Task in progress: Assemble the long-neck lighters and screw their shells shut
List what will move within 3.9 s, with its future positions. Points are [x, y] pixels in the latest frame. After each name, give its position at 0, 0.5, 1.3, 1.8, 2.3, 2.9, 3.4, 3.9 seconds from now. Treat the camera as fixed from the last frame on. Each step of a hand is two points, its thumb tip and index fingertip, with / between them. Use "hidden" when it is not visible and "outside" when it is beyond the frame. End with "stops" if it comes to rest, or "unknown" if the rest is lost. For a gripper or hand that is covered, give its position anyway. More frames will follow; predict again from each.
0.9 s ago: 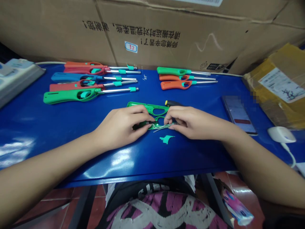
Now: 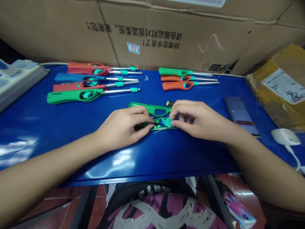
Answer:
teal plastic trigger: [166, 122] [164, 121] [159, 121] [163, 124] stops
left hand: [151, 126]/[155, 124] [154, 126]/[162, 114] [155, 125]/[155, 122] stops
right hand: [171, 124]/[173, 124] [168, 122]/[168, 123] [168, 125]/[167, 126] [171, 127]/[173, 129] [172, 126]/[173, 129] [170, 126]/[172, 130] [171, 125]/[175, 128] [169, 127]/[171, 129]

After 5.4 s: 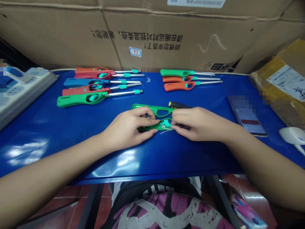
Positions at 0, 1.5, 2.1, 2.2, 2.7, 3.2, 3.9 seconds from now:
teal plastic trigger: [167, 123] [165, 128] [166, 129] [166, 129] [166, 129] [166, 129] [165, 126]
left hand: [155, 130]/[161, 124] [154, 134]/[163, 124] [154, 135]/[165, 126] [154, 135]/[166, 126] [154, 136]/[166, 125] [155, 136]/[166, 126] [158, 136]/[163, 133]
right hand: [174, 127]/[178, 131] [176, 128]/[178, 129] [175, 132]/[178, 132] [172, 131]/[175, 132] [172, 131]/[172, 132] [174, 132]/[175, 135] [176, 128]/[174, 135]

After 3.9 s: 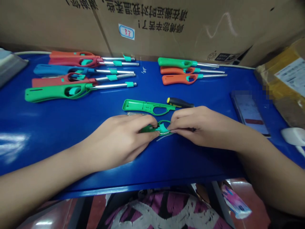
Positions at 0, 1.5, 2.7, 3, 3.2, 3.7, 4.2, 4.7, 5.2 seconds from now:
left hand: [154, 140]/[160, 135] [151, 138]/[161, 136] [151, 137]/[159, 137] [151, 137]/[158, 136] [150, 138]/[158, 136] [150, 139]/[156, 135] [149, 132]/[154, 126] [141, 120]/[141, 116] [143, 119]/[141, 119]
right hand: [175, 130]/[173, 138] [181, 149]/[170, 140] [180, 149]/[170, 140] [180, 149]/[172, 143] [181, 148]/[171, 141] [181, 145]/[182, 145] [172, 134]/[170, 129] [169, 134]/[168, 130] [169, 135]/[164, 130]

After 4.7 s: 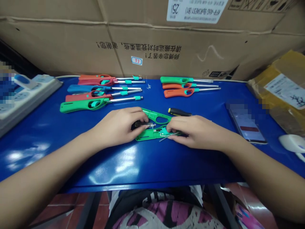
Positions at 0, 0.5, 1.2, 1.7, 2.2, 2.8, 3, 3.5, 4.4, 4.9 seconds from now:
clear gas tank: [145, 125] [146, 123] [151, 129] [152, 130] [152, 130] [152, 131] [151, 130] [151, 130] stops
left hand: [147, 126]/[147, 124] [149, 125]/[147, 126] [155, 131]/[156, 130] [155, 132]/[156, 131] [155, 132]/[157, 131] [155, 132]/[157, 131] [155, 135]/[157, 132] [156, 134]/[160, 130] [156, 134]/[162, 130] [156, 131]/[160, 128]
right hand: [170, 138]/[170, 135] [171, 139]/[166, 135] [168, 136]/[168, 137] [168, 131]/[167, 133] [168, 131]/[168, 133] [168, 132]/[167, 134] [168, 132]/[168, 134] [168, 131]/[167, 133] [170, 128]/[167, 132] [168, 130]/[166, 131]

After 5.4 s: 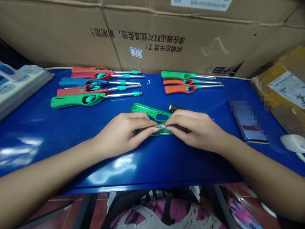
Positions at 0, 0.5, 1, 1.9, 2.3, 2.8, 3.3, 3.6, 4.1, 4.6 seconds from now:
clear gas tank: [153, 128] [153, 129] [153, 128] [153, 129] [146, 129] stops
left hand: [157, 131]/[161, 130] [158, 132]/[163, 132] [158, 131]/[162, 131] [158, 132]/[164, 131] [151, 132]/[154, 129] [150, 133]/[152, 131] [149, 134]/[153, 132] [148, 134]/[152, 132] [149, 133]/[151, 132] [151, 134]/[154, 127]
right hand: [170, 128]/[166, 129] [171, 129]/[167, 132] [170, 129]/[167, 130] [170, 128]/[167, 129] [169, 133]/[164, 123] [169, 134]/[163, 125] [169, 135]/[164, 126] [169, 137]/[160, 126] [169, 146]/[155, 133] [184, 119]/[185, 122]

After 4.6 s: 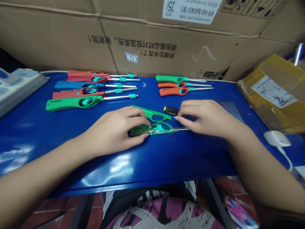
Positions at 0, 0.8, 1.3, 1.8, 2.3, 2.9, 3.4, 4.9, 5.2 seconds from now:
green shell cover half: [150, 114] [150, 114] [150, 114] [150, 114] [152, 113] [153, 116] [159, 128] [156, 129] [156, 129]
left hand: [147, 134]/[149, 128] [148, 133]/[154, 132] [147, 134]/[158, 131] [146, 135]/[159, 131] [151, 135]/[158, 130] [145, 123]/[153, 110] [151, 135]/[156, 125] [147, 135]/[151, 127] [147, 135]/[151, 128]
right hand: [177, 119]/[179, 122] [174, 131]/[178, 131] [175, 131]/[177, 131] [172, 125]/[171, 124] [169, 121]/[168, 122] [171, 115]/[172, 114] [169, 134]/[166, 124] [166, 136]/[163, 127] [165, 137]/[162, 126]

